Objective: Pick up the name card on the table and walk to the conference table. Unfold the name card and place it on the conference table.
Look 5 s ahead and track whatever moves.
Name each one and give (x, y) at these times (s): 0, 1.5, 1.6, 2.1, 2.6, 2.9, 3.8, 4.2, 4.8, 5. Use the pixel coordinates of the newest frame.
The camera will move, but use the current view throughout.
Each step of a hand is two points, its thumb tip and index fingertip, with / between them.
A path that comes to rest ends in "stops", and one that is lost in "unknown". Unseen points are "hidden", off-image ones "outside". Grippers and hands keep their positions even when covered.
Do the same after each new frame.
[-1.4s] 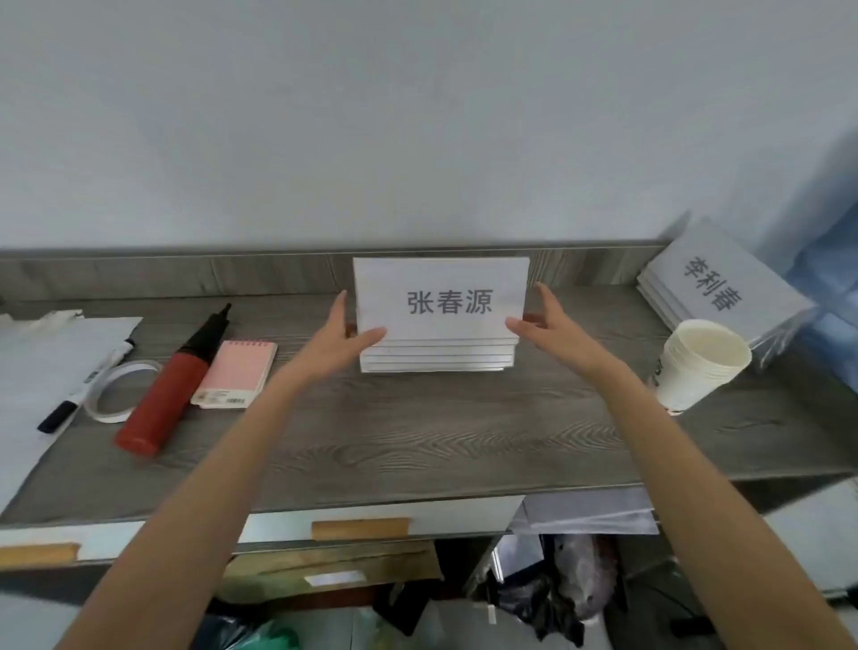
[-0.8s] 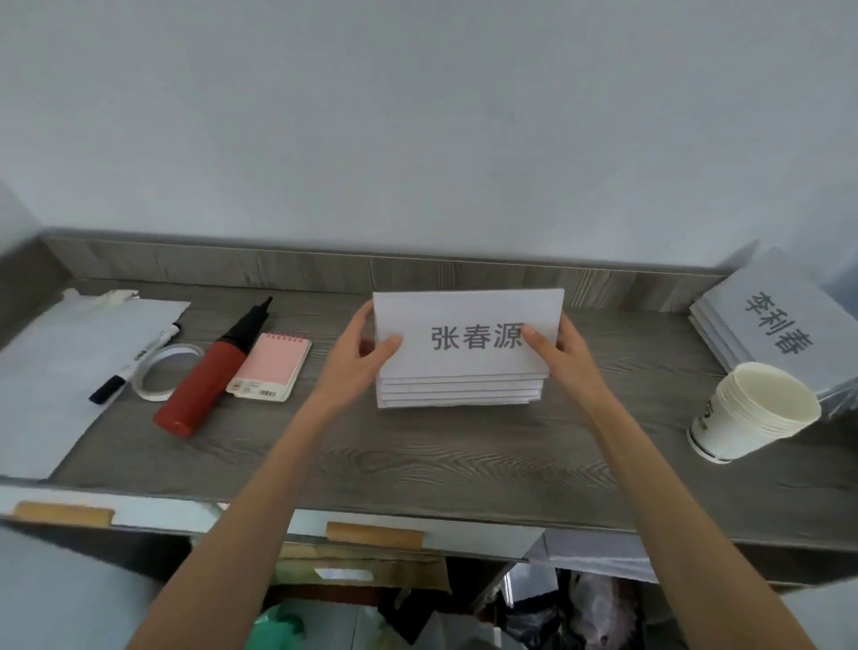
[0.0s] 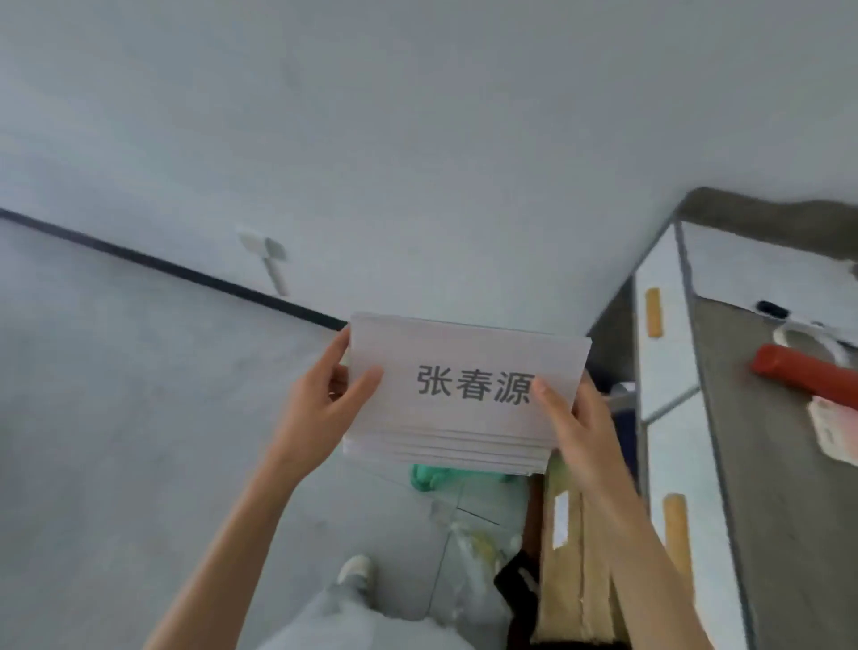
stack of white name cards: (463, 394) outside outside outside outside outside outside stops
left hand: (375, 370)/(365, 331) outside outside outside outside outside outside outside outside outside
right hand: (532, 380)/(533, 356) outside outside outside outside outside outside outside outside outside

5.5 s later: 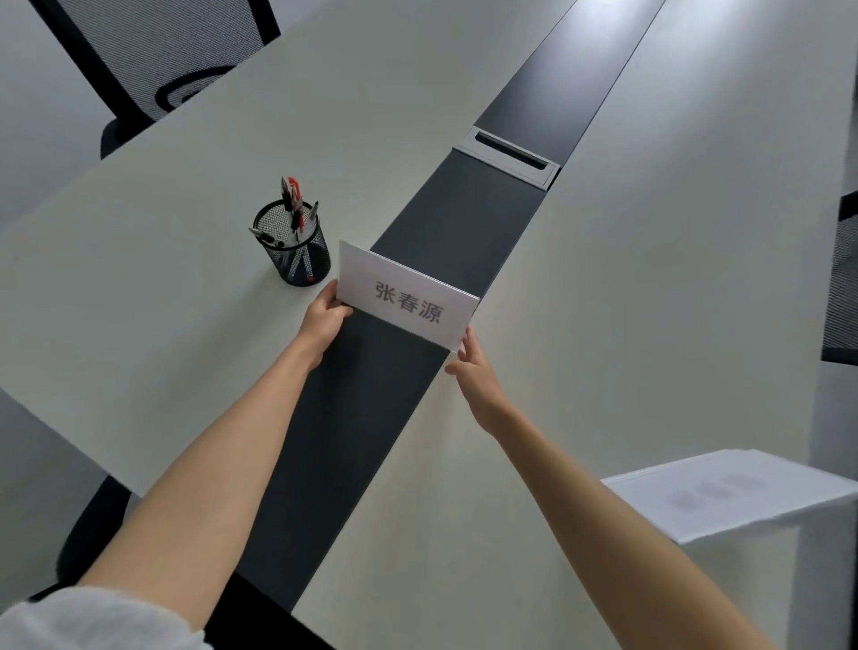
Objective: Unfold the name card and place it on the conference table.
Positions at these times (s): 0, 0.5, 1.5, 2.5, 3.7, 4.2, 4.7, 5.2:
stack of white name cards: (731, 501) (731, 501) (758, 571) (737, 414) (842, 312) stops
white name card 张春源: hidden hidden hidden hidden (733, 182) (662, 198) (641, 172) (616, 159)
left hand: (349, 314)/(353, 283) (459, 471)/(480, 460) (723, 610)/(698, 576) (716, 464)/(666, 451) (669, 219)/(649, 212) (616, 232)/(591, 231) (632, 227)/(588, 216) (616, 212)/(566, 206)
right hand: (445, 371)/(456, 322) (715, 489)/(711, 441) (856, 516)/(811, 459) (760, 341)/(711, 338) (720, 128)/(723, 132) (658, 147)/(640, 147) (653, 169)/(631, 151) (636, 166)/(611, 140)

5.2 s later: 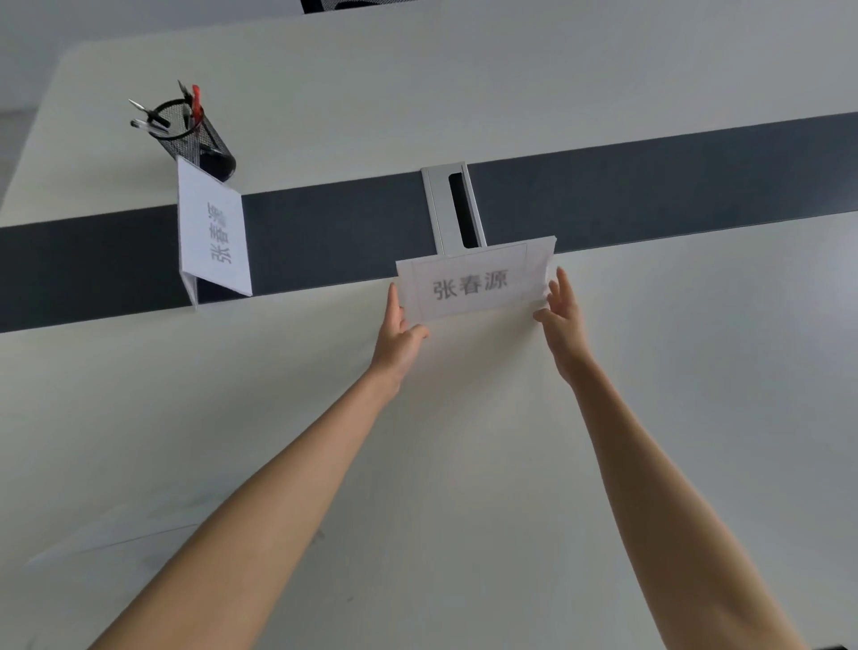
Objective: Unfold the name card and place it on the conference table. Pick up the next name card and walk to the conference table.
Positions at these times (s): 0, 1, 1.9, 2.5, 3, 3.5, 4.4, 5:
stack of white name cards: (141, 536) (59, 642) outside outside outside outside outside outside
left hand: (425, 332)/(394, 286) (61, 530)/(101, 521) outside outside outside outside outside outside
right hand: (538, 320)/(553, 275) (244, 504)/(254, 472) outside outside outside outside outside outside

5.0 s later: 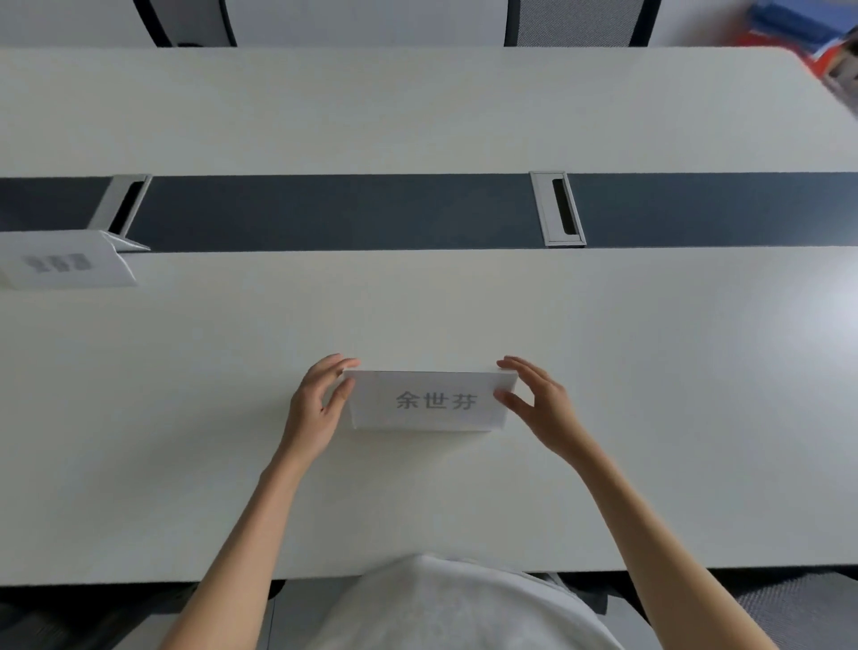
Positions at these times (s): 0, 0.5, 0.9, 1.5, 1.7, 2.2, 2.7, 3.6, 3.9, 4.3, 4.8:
stack of white name cards: (429, 401) (459, 372) (459, 372) (459, 372) (459, 372) (459, 372) (459, 372) (424, 480) outside outside outside
white name card 余世芬: hidden (575, 285) (588, 314) (588, 313) (585, 287) (580, 257) stops
left hand: (349, 378)/(361, 363) (505, 245)/(509, 234) (536, 285)/(534, 279) (533, 327)/(549, 301) (538, 304)/(549, 281) (537, 275)/(550, 250) (416, 290)/(428, 282) (373, 404)/(396, 405) (497, 595)/(497, 607) outside outside
right hand: (494, 394)/(496, 365) (665, 273)/(654, 257) (650, 307)/(642, 292) (649, 360)/(643, 326) (649, 332)/(641, 300) (635, 302)/(631, 272) (556, 376)/(544, 359) (521, 502)/(504, 481) outside outside outside

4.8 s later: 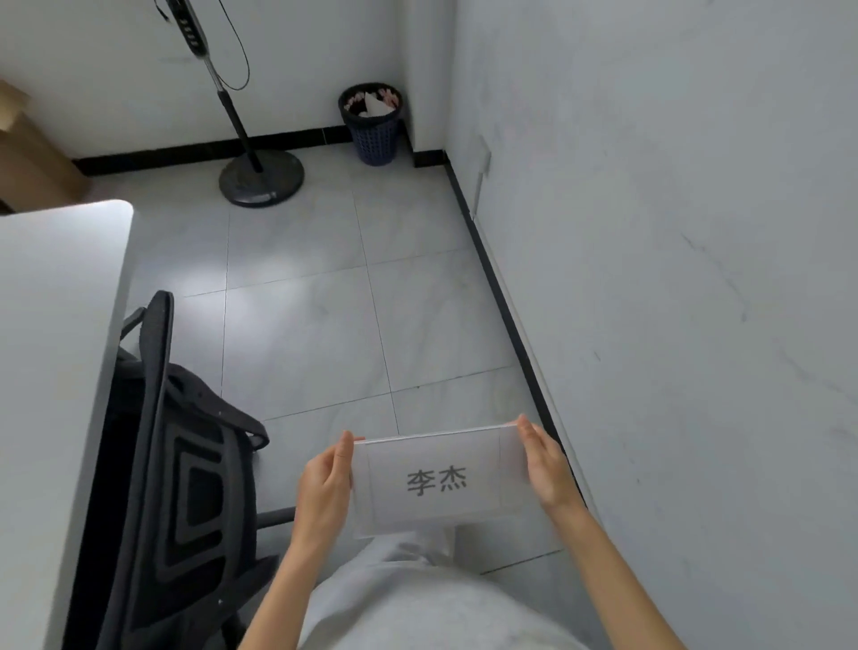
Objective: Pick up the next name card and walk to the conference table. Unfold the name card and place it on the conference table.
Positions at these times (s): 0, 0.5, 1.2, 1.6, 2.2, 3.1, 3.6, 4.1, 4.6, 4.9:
stack of white name cards: (440, 478) (371, 191) (170, 99) (31, 89) outside outside outside stops
left hand: (349, 432)/(379, 455) (308, 200)/(326, 211) (121, 151)/(144, 151) outside/(16, 152) outside outside outside outside outside outside
right hand: (519, 419)/(510, 414) (433, 195)/(421, 212) (182, 98)/(192, 117) (39, 87)/(55, 111) outside outside outside outside outside outside

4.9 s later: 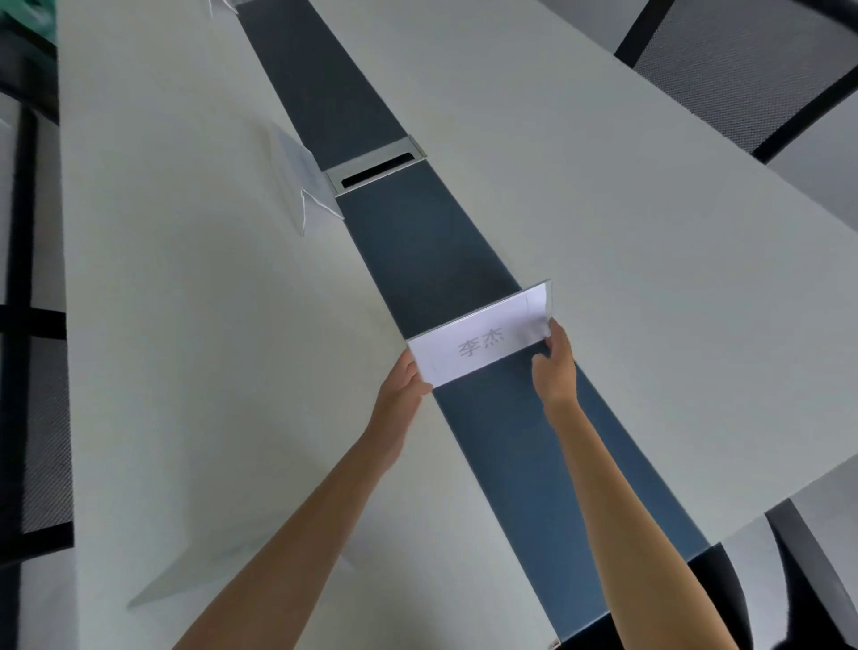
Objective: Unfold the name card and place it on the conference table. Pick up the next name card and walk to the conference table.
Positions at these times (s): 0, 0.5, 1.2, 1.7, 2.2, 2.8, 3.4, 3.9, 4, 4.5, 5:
stack of white name cards: (221, 560) (221, 560) (221, 560) (221, 560) outside outside hidden hidden hidden outside outside
white name card 李杰: (481, 336) (429, 248) (408, 215) (410, 219) (410, 219) (410, 219) hidden hidden hidden hidden hidden
left hand: (443, 376)/(438, 343) (389, 273)/(376, 241) (373, 262)/(362, 238) (186, 451)/(210, 433) (145, 596)/(177, 566) outside outside outside outside outside outside
right hand: (546, 366)/(546, 316) (497, 279)/(491, 243) (473, 249)/(477, 219) (382, 494)/(378, 460) (318, 580)/(309, 573) outside unknown

